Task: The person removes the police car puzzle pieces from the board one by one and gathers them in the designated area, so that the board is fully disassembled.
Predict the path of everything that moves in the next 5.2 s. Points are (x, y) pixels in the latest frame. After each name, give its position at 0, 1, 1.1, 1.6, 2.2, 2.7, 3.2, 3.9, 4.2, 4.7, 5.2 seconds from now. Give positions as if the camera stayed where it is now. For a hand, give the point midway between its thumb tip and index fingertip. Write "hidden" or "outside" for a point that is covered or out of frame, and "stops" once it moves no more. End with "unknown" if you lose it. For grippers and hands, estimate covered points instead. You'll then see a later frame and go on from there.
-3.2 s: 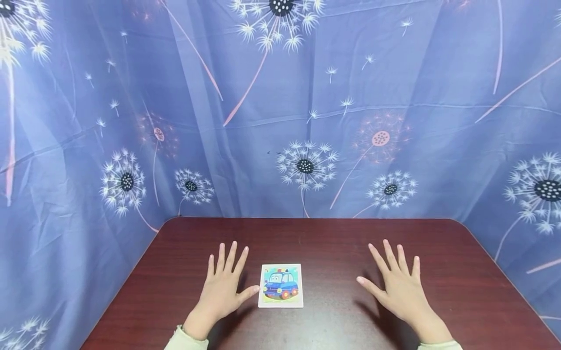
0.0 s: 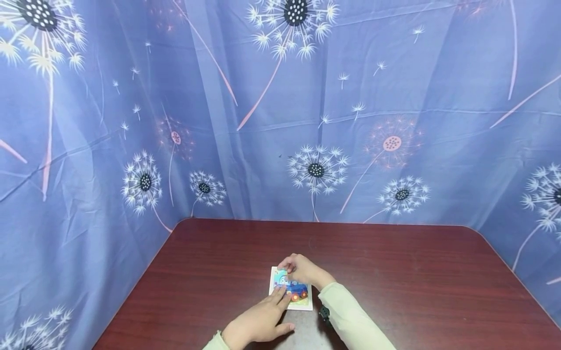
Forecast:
turquoise and yellow corner puzzle piece: (280, 275) (280, 274) (280, 274) (289, 266) (321, 263) (327, 266) stops
right hand: (286, 276) (286, 271) (286, 270) (295, 264) (326, 260) (332, 262) (333, 262) (325, 254) (312, 254) (292, 265) (291, 276)

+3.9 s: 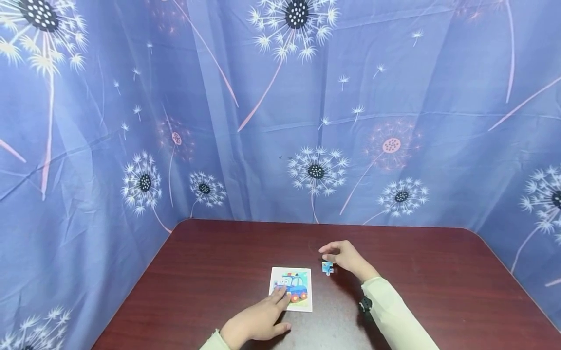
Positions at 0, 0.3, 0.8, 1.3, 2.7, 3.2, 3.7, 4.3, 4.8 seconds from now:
edge puzzle piece with red siren: (291, 275) (291, 275) (291, 275) (290, 274) (291, 272) (313, 260) (342, 261) (346, 266) (347, 267)
right hand: (325, 255) (312, 255) (292, 266) (290, 277) (295, 270) (316, 257) (344, 258) (350, 264) (351, 266)

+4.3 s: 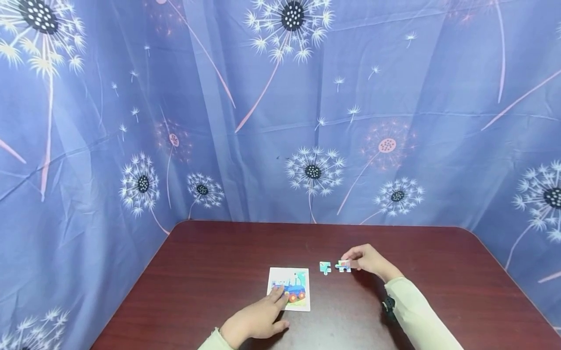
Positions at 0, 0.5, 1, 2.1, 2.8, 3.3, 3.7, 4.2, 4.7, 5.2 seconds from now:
light blue corner puzzle piece: (301, 277) (301, 277) (301, 277) (301, 277) (300, 276) (301, 275) (300, 275) (308, 267) (335, 260) (364, 263)
right hand: (347, 263) (349, 265) (349, 265) (310, 264) (300, 282) (301, 279) (302, 273) (310, 264) (337, 256) (366, 260)

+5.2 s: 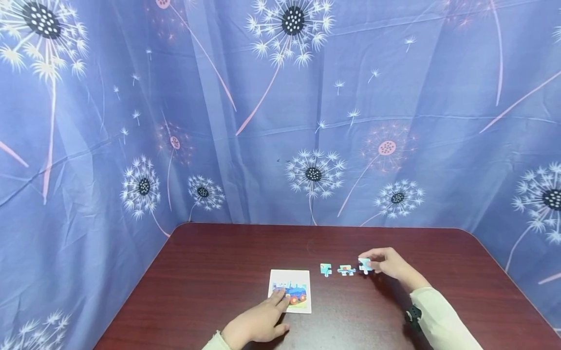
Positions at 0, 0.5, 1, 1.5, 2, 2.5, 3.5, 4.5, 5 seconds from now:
right hand: (366, 262) (373, 268) (375, 267) (374, 267) (356, 256) (326, 255) (285, 278) (282, 289) (282, 287)

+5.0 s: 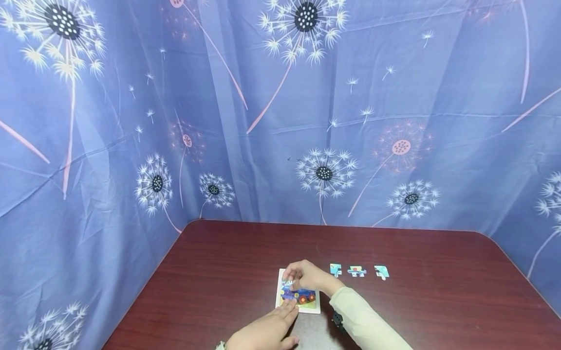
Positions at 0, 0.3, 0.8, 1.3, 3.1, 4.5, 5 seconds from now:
edge puzzle piece with blue car hood: (288, 287) (288, 286) (298, 277) (322, 271) (338, 286) hidden hidden
right hand: (291, 286) (290, 284) (301, 274) (325, 267) (341, 283) (305, 283) (306, 286)

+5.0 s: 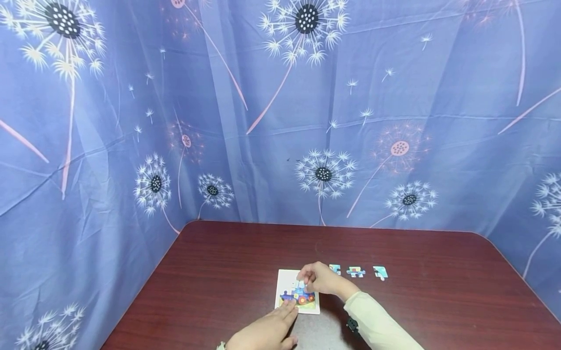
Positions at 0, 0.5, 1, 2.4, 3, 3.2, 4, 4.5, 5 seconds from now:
blue and white center puzzle piece: (299, 289) (299, 287) (299, 286) (354, 284) (359, 287) stops
right hand: (305, 286) (304, 283) (304, 282) (359, 276) (366, 283) (366, 283) (365, 283) (351, 275) (323, 273)

